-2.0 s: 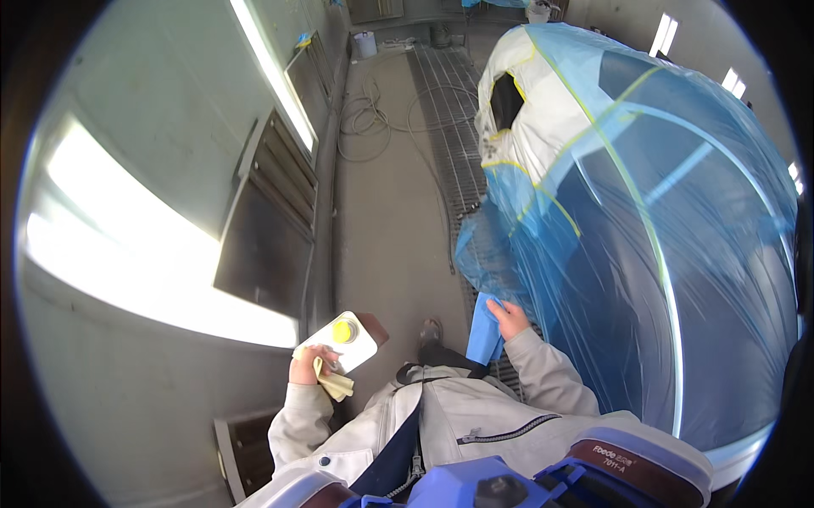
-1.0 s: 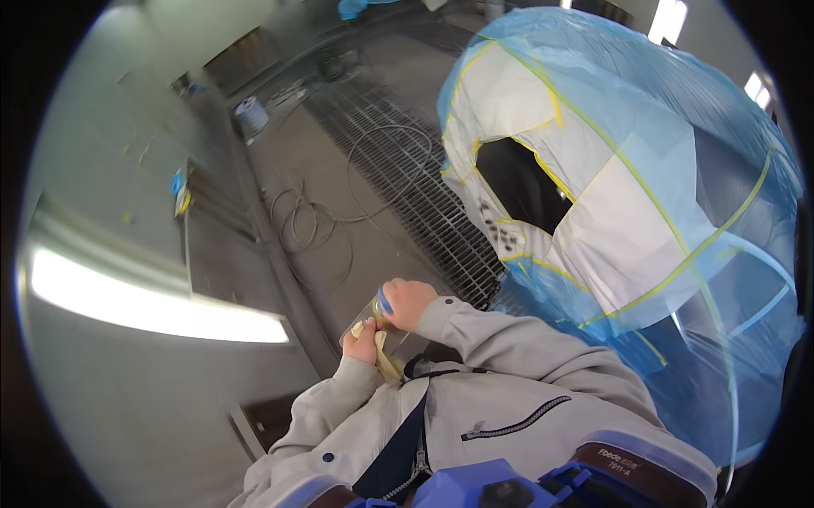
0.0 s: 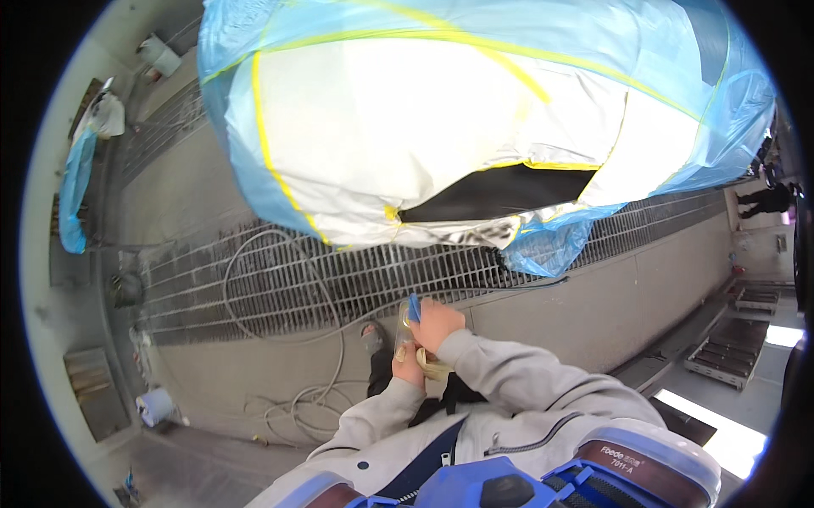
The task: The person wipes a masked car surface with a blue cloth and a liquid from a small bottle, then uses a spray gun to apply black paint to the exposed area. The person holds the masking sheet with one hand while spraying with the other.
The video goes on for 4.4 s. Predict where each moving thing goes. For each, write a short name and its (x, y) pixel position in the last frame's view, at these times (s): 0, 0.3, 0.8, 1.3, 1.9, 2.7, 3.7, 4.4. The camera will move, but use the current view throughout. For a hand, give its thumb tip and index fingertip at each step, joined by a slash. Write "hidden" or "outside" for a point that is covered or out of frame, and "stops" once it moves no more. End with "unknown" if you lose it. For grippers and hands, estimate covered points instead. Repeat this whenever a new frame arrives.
red rectangular metal solvent can: (407, 331) (397, 292) (393, 274) (400, 275) (400, 275) (404, 269) (429, 275) (429, 276)
blue wiping cloth: (415, 309) (413, 291) (402, 276) (425, 268) (413, 271) (423, 268) (457, 267) (454, 263)
pale yellow tack cloth: (430, 366) (407, 332) (386, 289) (391, 266) (387, 279) (382, 293) (406, 283) (409, 284)
left hand: (409, 341)/(420, 343) (402, 308)/(408, 313) (392, 272)/(395, 273) (398, 268)/(389, 259) (403, 268)/(398, 266) (394, 275)/(395, 272) (408, 267)/(411, 257) (411, 278)/(419, 271)
right hand: (411, 318)/(426, 314) (420, 299)/(422, 288) (407, 271)/(406, 269) (418, 258)/(419, 257) (418, 275)/(412, 261) (428, 281)/(421, 264) (452, 271)/(452, 267) (454, 265)/(449, 264)

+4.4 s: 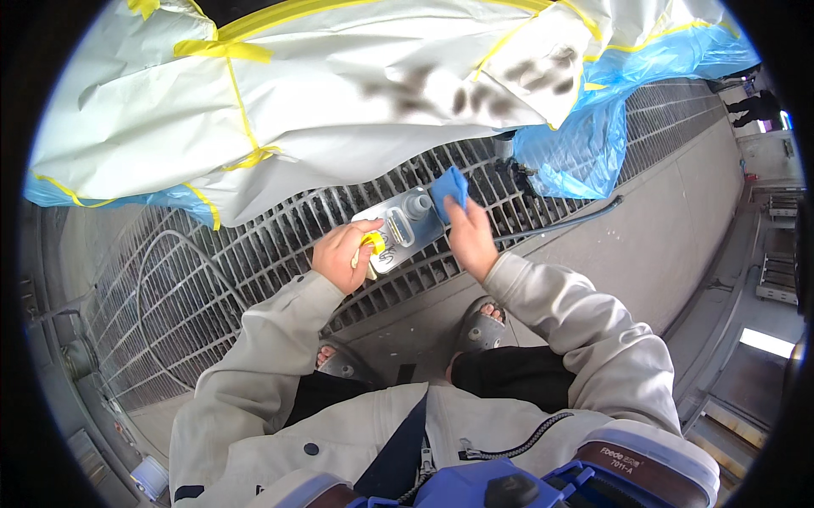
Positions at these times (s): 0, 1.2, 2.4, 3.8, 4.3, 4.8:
red rectangular metal solvent can: (399, 230) (335, 250) (311, 257) stops
yellow screw cap: (373, 241) (300, 244) (330, 246) (329, 234) (326, 233) (343, 237)
blue wiping cloth: (449, 193) (364, 241) (437, 224) hidden hidden hidden
pale yellow tack cloth: (362, 260) (303, 286) (329, 312) (331, 290) (327, 287) (340, 293)
left hand: (363, 245)/(376, 226) (280, 235)/(298, 240) (330, 260)/(329, 251) (330, 242)/(329, 238) (328, 241)/(325, 237) (341, 248)/(340, 244)
right hand: (450, 195)/(438, 197) (387, 260)/(360, 226) (456, 199)/(434, 181) unknown

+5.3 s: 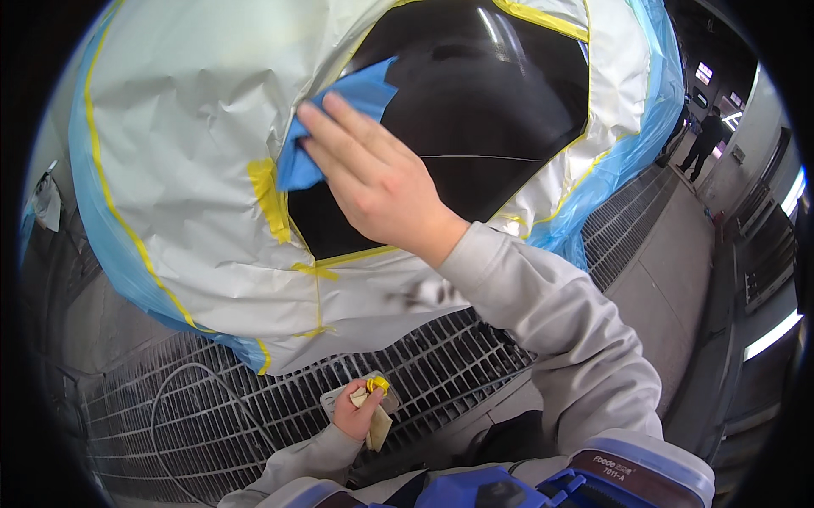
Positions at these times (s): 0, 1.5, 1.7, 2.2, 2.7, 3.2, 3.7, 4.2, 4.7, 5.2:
yellow screw cap: (378, 385) (382, 390) (379, 391) (383, 388) (386, 391) (385, 390) (328, 377) (321, 379) (332, 378) (333, 373)
blue wiping cloth: (333, 122) (331, 198) (370, 80) (339, 214) (337, 177) (320, 176) (390, 335) (405, 363) (401, 379) (390, 381)
pale yellow tack cloth: (375, 423) (378, 429) (377, 431) (380, 428) (382, 432) (381, 430) (335, 415) (328, 418) (334, 417) (342, 416)
left hand: (378, 392)/(375, 389) (384, 397)/(383, 394) (383, 399)/(381, 395) (385, 397)/(383, 395) (388, 398)/(386, 395) (387, 399)/(385, 397) (329, 385)/(329, 383) (315, 383)/(319, 380) (329, 384)/(330, 382) (341, 383)/(337, 377)
right hand: (346, 160)/(325, 133) (348, 216)/(325, 200) (377, 134)/(348, 106) (356, 235)/(333, 220) (357, 219)/(330, 204) (355, 222)/(329, 205) (418, 319)/(392, 317) (418, 331)/(384, 338) (393, 377)/(387, 361) (387, 376)/(377, 367)

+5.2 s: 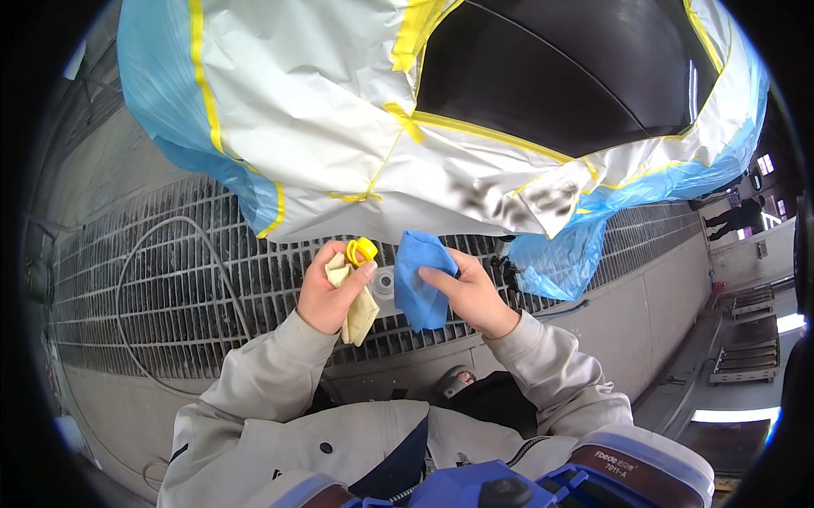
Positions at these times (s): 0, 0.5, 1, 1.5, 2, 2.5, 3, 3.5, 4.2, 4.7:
yellow screw cap: (362, 251) (367, 261) (361, 263) (371, 282) (368, 277) stops
blue wiping cloth: (422, 279) (431, 278) (419, 285) (425, 289) (415, 291) (422, 291) (425, 288) (692, 22) (463, 56) outside
pale yellow tack cloth: (356, 305) (358, 308) (367, 311) (373, 323) (378, 320) (370, 317) (368, 308) (366, 307) (373, 310) (372, 310)
left hand: (369, 265)/(364, 257) (370, 270)/(366, 265) (391, 292)/(367, 266) (400, 304)/(379, 286) (397, 289)/(380, 279) (394, 287)/(368, 274) (394, 292)/(367, 274) (383, 287)/(365, 273) (386, 289)/(370, 276) (386, 286)/(371, 276)
right hand: (422, 273)/(411, 259) (430, 251)/(416, 250) (427, 286)/(419, 272) (439, 280)/(424, 263) (409, 307)/(402, 277) (423, 274)/(426, 237) (425, 273)/(412, 273) (692, 40)/(705, 23) (457, 84)/(443, 43) (595, 4)/outside

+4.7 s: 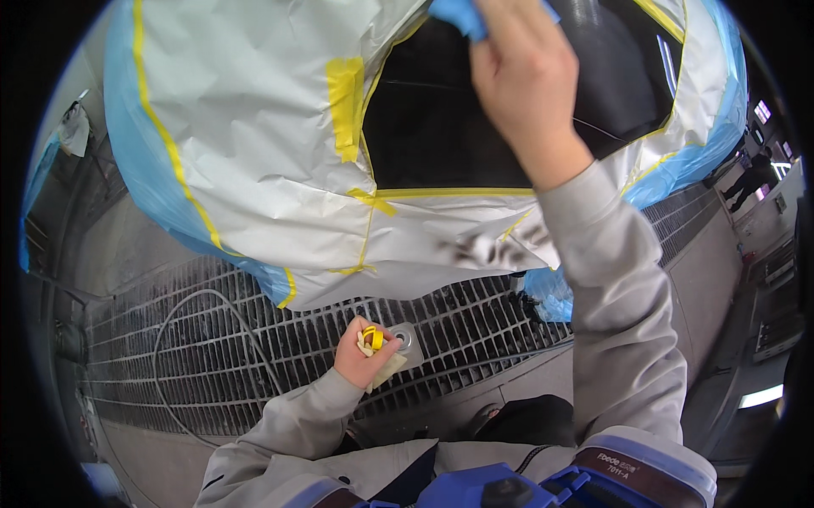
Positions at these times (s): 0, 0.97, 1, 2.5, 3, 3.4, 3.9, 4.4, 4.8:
yellow screw cap: (373, 338) (381, 342) (381, 343) (375, 346) (358, 326) (366, 328) (397, 332) (390, 336) hidden
blue wiping cloth: (473, 15) (421, 70) (420, 80) (399, 184) (454, 298) (447, 317) (439, 315) (430, 315) (430, 311)
pale yellow tack cloth: (385, 367) (390, 371) (390, 370) (387, 376) (364, 358) (359, 359) (381, 352) (370, 356) (374, 360)
left hand: (396, 344)/(381, 336) (404, 349)/(386, 343) (404, 350)/(386, 343) (399, 352)/(383, 345) (362, 330)/(359, 331) (369, 331)/(361, 335) (401, 340)/(382, 332) (395, 342)/(373, 328) (392, 344)/(382, 336)
right hand: (511, 27)/outside (488, 62)/(452, 10) (463, 78)/(427, 34) (408, 203)/(375, 185) (463, 278)/(445, 276) (456, 297)/(436, 296) (440, 300)/(428, 299) (431, 300)/(421, 299) (430, 297)/(421, 296)

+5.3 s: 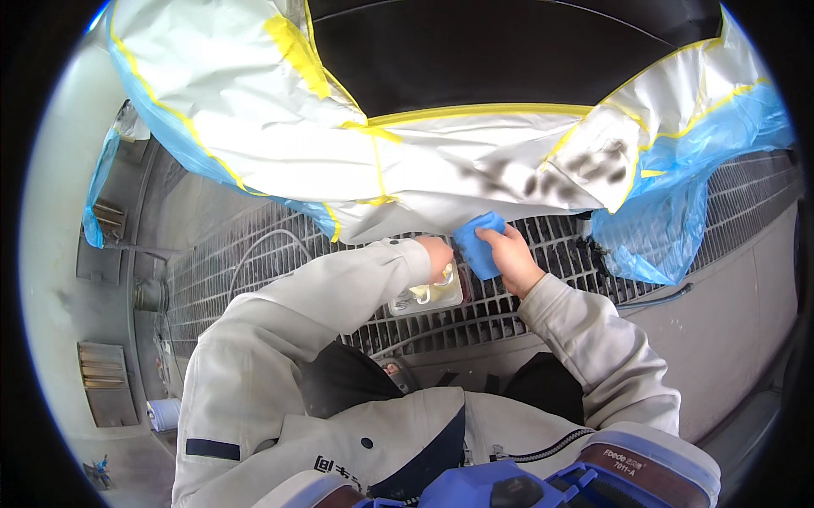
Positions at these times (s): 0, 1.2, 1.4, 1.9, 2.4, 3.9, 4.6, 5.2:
red rectangular metal solvent can: (431, 288) (431, 288) (431, 288) (431, 288) (431, 288) (409, 290) (615, 382) (607, 471)
blue wiping cloth: (480, 244) (471, 240) (480, 237) (488, 248) (486, 248) (418, 271) (640, 401) (623, 490)
pale yellow tack cloth: (418, 293) (421, 292) (411, 239) (433, 300) (443, 291) (371, 297) (405, 304) (417, 296)
left hand: (436, 278)/(434, 268) (439, 280)/(434, 270) (437, 279)/(439, 277) (455, 273)/(433, 266) (454, 277)/(439, 264) (383, 286)/(369, 274) (404, 307)/(407, 294) (408, 280)/(404, 274)
right hand: (479, 228)/(473, 227) (471, 228)/(466, 226) (479, 226)/(475, 224) (484, 236)/(480, 235) (482, 234)/(479, 235) (433, 307)/(401, 269) (618, 405)/(665, 376) (617, 478)/(633, 492)

